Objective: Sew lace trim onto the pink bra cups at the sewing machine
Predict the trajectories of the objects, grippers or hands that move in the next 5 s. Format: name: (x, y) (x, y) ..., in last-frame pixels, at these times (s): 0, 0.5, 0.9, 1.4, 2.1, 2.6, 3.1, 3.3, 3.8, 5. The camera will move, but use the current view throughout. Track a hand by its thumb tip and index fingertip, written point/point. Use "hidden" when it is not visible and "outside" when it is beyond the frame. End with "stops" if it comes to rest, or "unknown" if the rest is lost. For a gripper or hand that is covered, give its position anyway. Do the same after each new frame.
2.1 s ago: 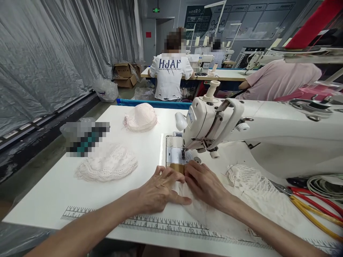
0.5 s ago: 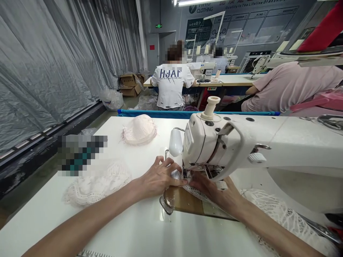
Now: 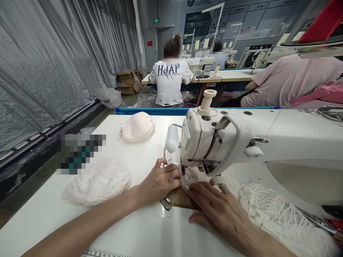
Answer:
white lace piece with sheer lining: (194, 179) (195, 179) (198, 184) (198, 184) (198, 183) (199, 184) (198, 180) (197, 177) (198, 230) outside
left hand: (178, 179)/(183, 183) (174, 178)/(178, 187) (177, 184)/(189, 184) (177, 183)/(190, 184) (176, 182)/(189, 180) (180, 185)/(187, 184) (171, 178)/(181, 177) (170, 178)/(180, 176) (188, 243)/(190, 223) outside
right hand: (190, 214)/(188, 193) (192, 212)/(185, 196) (194, 232)/(191, 211) (195, 235)/(200, 212) (198, 231)/(195, 203) (198, 236)/(199, 214) (193, 222)/(188, 198) (192, 210)/(190, 190) outside outside

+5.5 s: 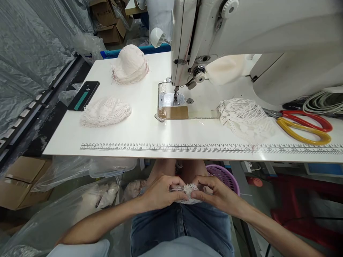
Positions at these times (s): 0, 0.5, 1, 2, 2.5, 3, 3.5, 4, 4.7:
white lace piece with sheer lining: (187, 193) (185, 194) (185, 200) (186, 197) (185, 194) (183, 188) (186, 190) (186, 186) (157, 128)
left hand: (190, 197)/(186, 194) (188, 194)/(184, 198) (189, 198)/(183, 199) (189, 199)/(185, 195) (187, 192)/(185, 192) (183, 192)/(174, 191) (187, 190)/(179, 190) (188, 190)/(184, 183) (174, 105)/(171, 108)
right hand: (190, 192)/(193, 195) (189, 191)/(186, 186) (189, 191)/(189, 193) (189, 187)/(191, 191) (189, 188)/(188, 186) (189, 194)/(189, 191) (189, 195)/(192, 197) (187, 183)/(195, 190) (184, 121)/(190, 130)

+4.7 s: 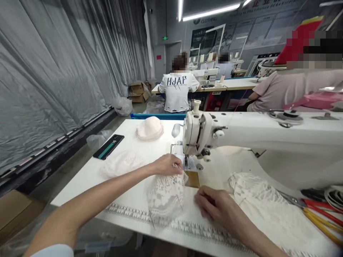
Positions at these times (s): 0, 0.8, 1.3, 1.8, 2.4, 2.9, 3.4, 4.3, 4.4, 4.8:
white lace piece with sheer lining: (167, 196) (169, 176) (169, 168) (172, 162) (171, 157) (171, 157) (172, 171) (174, 221) (176, 246) outside
left hand: (185, 173)/(182, 174) (180, 157)/(176, 159) (176, 173)/(188, 170) (178, 170)/(183, 166) (180, 173)/(184, 178) (184, 173)/(189, 177) unknown
right hand: (195, 195)/(201, 208) (197, 183)/(186, 179) (195, 182)/(185, 178) (192, 181)/(186, 172) (194, 183)/(187, 180) (195, 183)/(189, 184) (192, 182)/(187, 179) (193, 222)/(187, 202) (194, 237)/(192, 228) outside

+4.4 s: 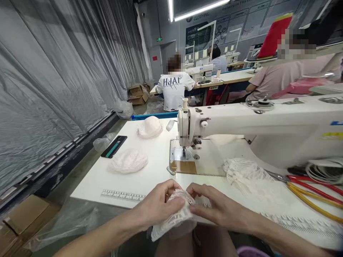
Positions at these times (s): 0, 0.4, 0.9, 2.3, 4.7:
white lace piece with sheer lining: (176, 216) outside outside outside outside
white lace piece with pins: (251, 182) (251, 182) (251, 182) (251, 182) (226, 217)
left hand: (187, 200)/(186, 198) outside outside outside (191, 246)/outside
right hand: (189, 207)/(189, 203) outside outside outside (212, 238)/(203, 226)

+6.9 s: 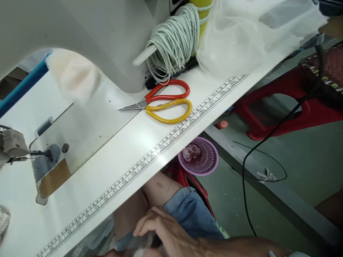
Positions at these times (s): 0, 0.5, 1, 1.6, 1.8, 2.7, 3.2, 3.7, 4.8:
white lace piece with sheer lining: (144, 250) (144, 243) (144, 237) outside outside outside outside outside outside
right hand: (144, 247)/(137, 237) (163, 202)/(156, 188) (188, 166)/(187, 171) outside outside outside outside outside outside

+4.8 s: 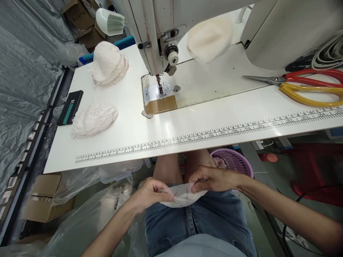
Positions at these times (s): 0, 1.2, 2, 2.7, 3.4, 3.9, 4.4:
white lace piece with sheer lining: (183, 196) (180, 185) (181, 184) (181, 189) (182, 189) (181, 183) (177, 177)
left hand: (175, 199)/(174, 197) (179, 190)/(178, 187) (180, 187)/(178, 187) (182, 189)/(181, 193) (179, 188)/(178, 191) (177, 185)/(175, 187) (183, 179)/(183, 181)
right hand: (191, 192)/(191, 198) (188, 191)/(189, 190) (185, 187)/(191, 189) (184, 190)/(192, 193) (188, 193)/(192, 194) (191, 178)/(195, 183) (179, 194)/(179, 176)

